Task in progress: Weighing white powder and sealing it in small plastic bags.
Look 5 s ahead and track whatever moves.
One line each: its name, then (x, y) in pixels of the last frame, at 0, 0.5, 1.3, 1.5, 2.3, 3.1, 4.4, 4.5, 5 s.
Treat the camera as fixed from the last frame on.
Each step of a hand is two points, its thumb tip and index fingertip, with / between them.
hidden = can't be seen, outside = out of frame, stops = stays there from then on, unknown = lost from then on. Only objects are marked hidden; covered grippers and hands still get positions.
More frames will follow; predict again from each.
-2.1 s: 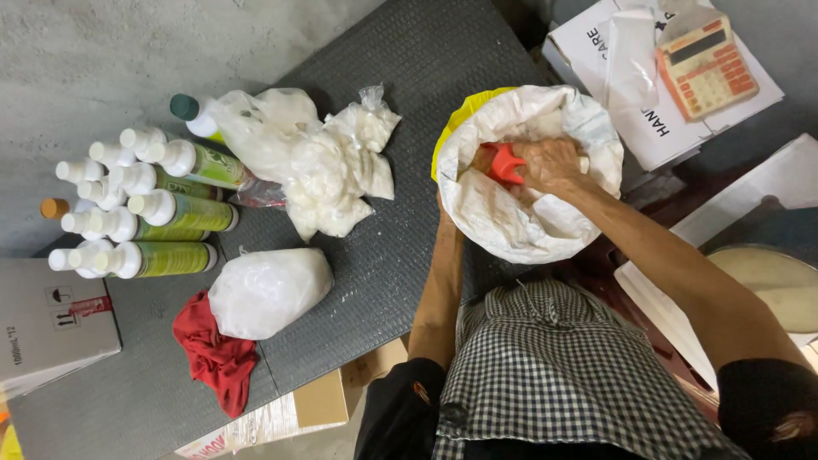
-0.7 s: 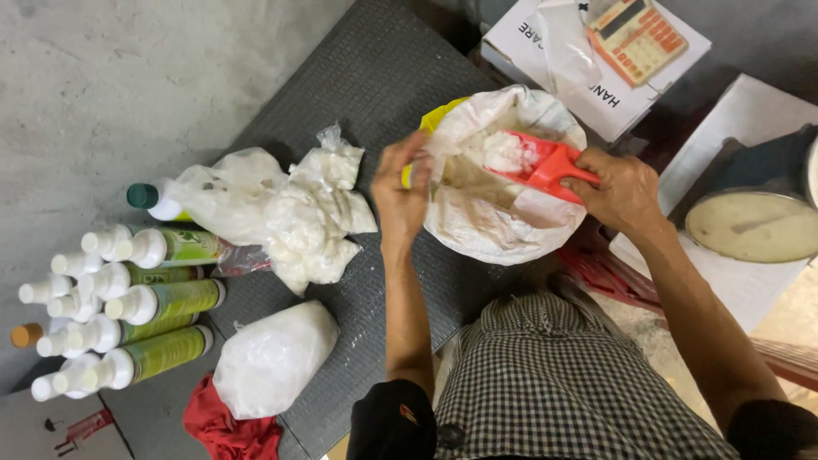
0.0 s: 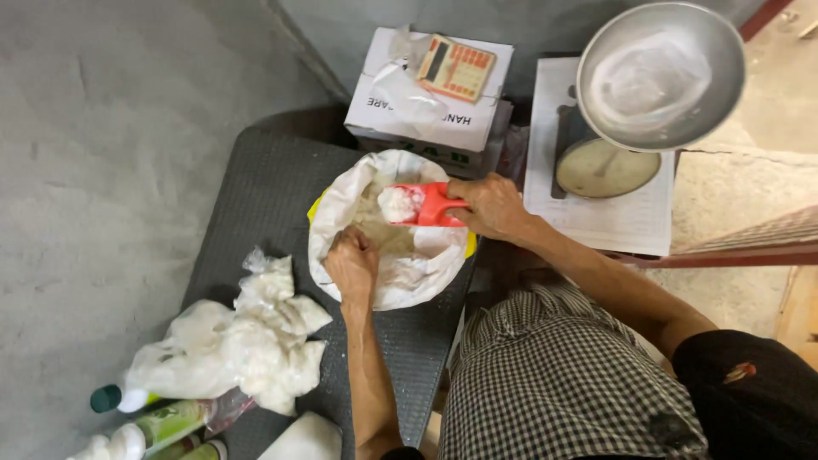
red plastic scoop: (428, 204) (495, 169) (714, 59) (704, 51) (727, 30) (716, 37) (517, 156) (506, 162) (388, 216)
small clear plastic bag: (652, 79) (652, 79) (652, 79) (652, 51) (671, 41) (669, 38) (602, 117) stops
left hand: (362, 242)/(362, 244) (406, 220)/(390, 202) (588, 52)/(599, 23) (586, 49)/(587, 35) (619, 41)/(609, 35) (626, 31)/(615, 26) (456, 161)/(447, 141) (417, 180)/(405, 164) (284, 278)/(278, 269)
right hand: (447, 213)/(454, 196) (530, 184)/(545, 168) (747, 67)/(771, 57) (723, 57)/(749, 39) (775, 3)/(753, 14) (765, 26)/(760, 27) unknown

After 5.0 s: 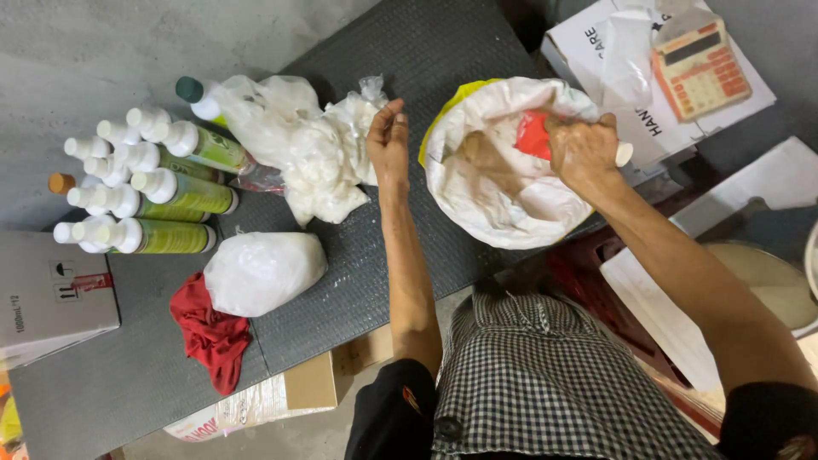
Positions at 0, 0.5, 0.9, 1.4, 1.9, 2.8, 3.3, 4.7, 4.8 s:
red plastic scoop: (536, 135) (513, 135) (480, 146) (478, 141) (501, 131) (524, 122) (608, 125) outside outside
left hand: (403, 117)/(403, 105) (432, 125)/(438, 120) (438, 135)/(445, 128) (440, 133)/(451, 130) (401, 118)/(417, 113) (447, 105)/(441, 103) (489, 105)/(477, 77) outside outside
right hand: (550, 141)/(550, 136) (531, 141)/(521, 133) (496, 154)/(495, 140) (486, 144)/(492, 131) (522, 140)/(529, 122) (548, 138)/(563, 128) (628, 157)/(651, 153) outside outside

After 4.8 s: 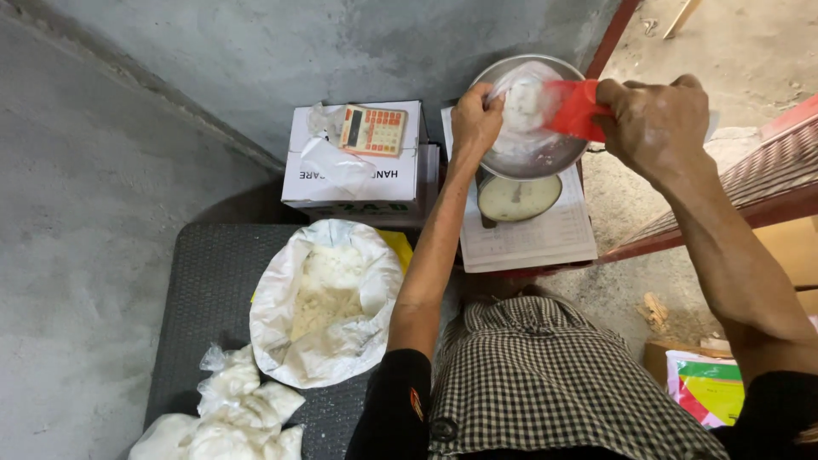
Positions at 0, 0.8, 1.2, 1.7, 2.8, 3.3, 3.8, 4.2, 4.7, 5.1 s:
red plastic scoop: (573, 109) (551, 113) (545, 113) (553, 114) (552, 104) (554, 102) (537, 118) (533, 136) (536, 145) (535, 148)
small clear plastic bag: (523, 109) (518, 110) (522, 131) (527, 128) (500, 111) (494, 117) (475, 125) (476, 145) (497, 142) (507, 137)
left hand: (502, 98)/(496, 92) (500, 101)/(491, 98) (526, 120)/(537, 109) (515, 125)/(535, 117) (475, 104)/(476, 89) (489, 118)/(450, 84) (449, 115)/(454, 107) (469, 151)/(456, 143) (488, 135)/(486, 121) (493, 150)/(499, 130)
right hand: (585, 116)/(601, 109) (575, 122)/(588, 104) (562, 119)/(566, 96) (574, 112)/(573, 93) (571, 109)/(587, 87) (586, 109)/(599, 86) (568, 122)/(586, 110) (560, 137)/(581, 125) (559, 152)/(565, 134) (559, 150)/(559, 130)

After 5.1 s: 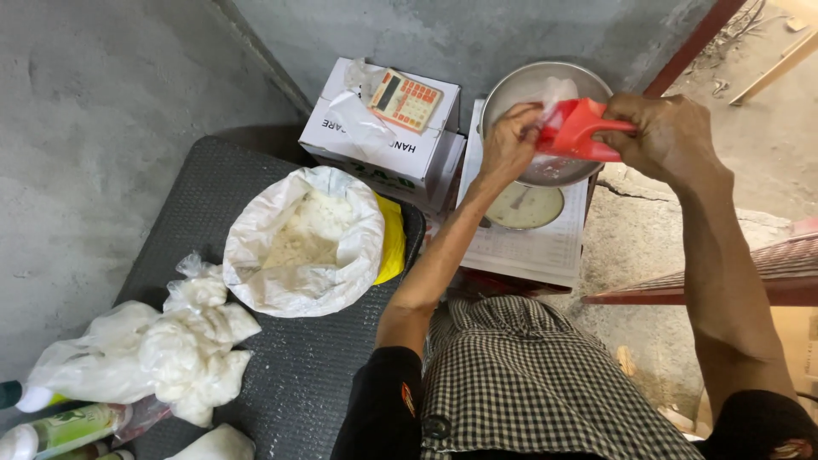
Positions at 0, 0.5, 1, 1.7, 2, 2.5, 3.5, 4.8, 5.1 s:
red plastic scoop: (575, 130) (575, 128) (574, 108) (576, 113) (572, 112) (576, 108) (568, 115) (518, 158) (380, 223)
small clear plastic bag: (550, 118) (545, 122) (538, 126) (532, 126) (532, 120) (529, 126) (534, 133) (365, 228) (365, 228)
left hand: (533, 129)/(544, 110) (551, 127)/(575, 112) (515, 123)/(530, 95) (502, 138)/(521, 130) (506, 133)/(530, 116) (514, 145)/(534, 134) (512, 140)/(535, 131) (401, 193)/(386, 173) (313, 249)/(308, 252)
right hand: (599, 138)/(604, 117) (596, 137)/(600, 110) (599, 123)/(622, 102) (607, 122)/(622, 102) (600, 121)/(608, 95) (606, 110)/(622, 91) (598, 126)/(613, 109) (513, 185)/(531, 175) (375, 232)/(378, 216)

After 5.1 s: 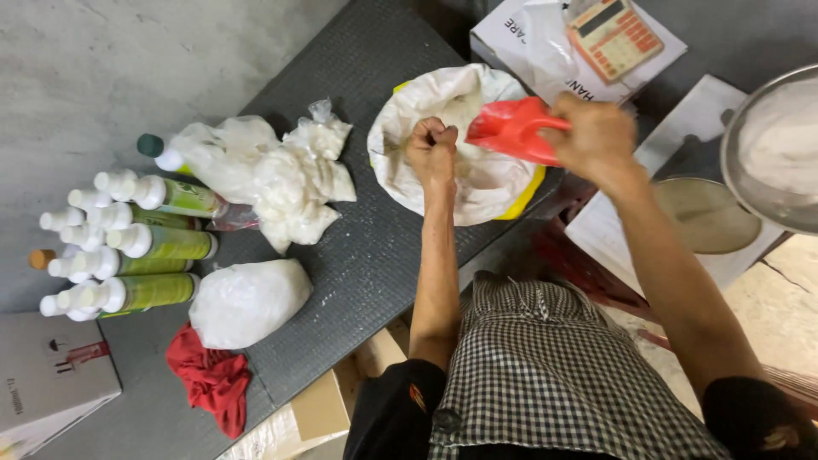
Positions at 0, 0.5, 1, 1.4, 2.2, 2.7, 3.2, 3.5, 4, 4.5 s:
red plastic scoop: (518, 130) (497, 133) stops
small clear plastic bag: (786, 143) (786, 143) (786, 143) outside hidden hidden outside outside outside outside
left hand: (452, 127)/(446, 127) (402, 116)/(418, 106) (532, 85)/(532, 55) outside outside outside outside outside outside outside
right hand: (543, 134)/(555, 117) (418, 123)/(407, 104) outside outside outside outside outside outside outside outside

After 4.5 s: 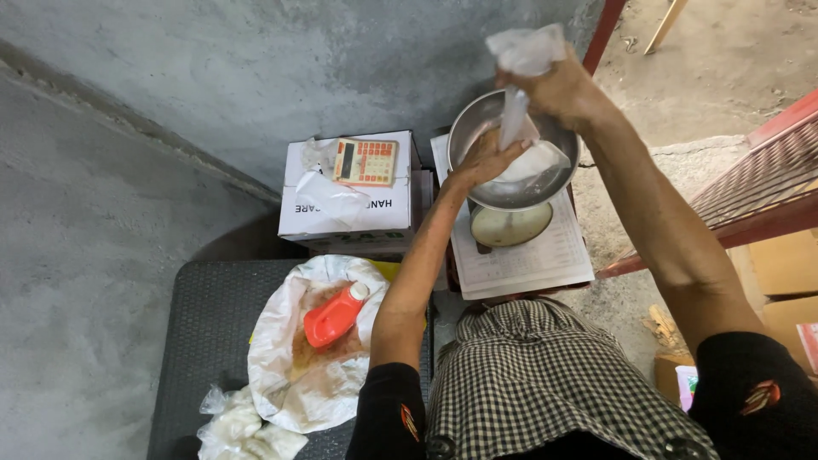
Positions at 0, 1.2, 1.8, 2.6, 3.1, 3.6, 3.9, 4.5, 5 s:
small clear plastic bag: (527, 147) (529, 151) (504, 140) (512, 146) (500, 127) (503, 139) (505, 144) (497, 148) (512, 162)
left hand: (529, 148)/(523, 134) (513, 142)/(515, 133) (516, 125)/(510, 113) (504, 129)/(505, 131) (486, 152)/(489, 150) (500, 153)/(501, 147) (500, 153)/(504, 149) (505, 160)/(506, 152) (505, 162)/(505, 153)
right hand: (502, 76)/(496, 64) (539, 129)/(530, 83) (584, 91)/(575, 110) (532, 129)/(530, 140) (496, 169)/(498, 151) (513, 151)/(518, 147) stops

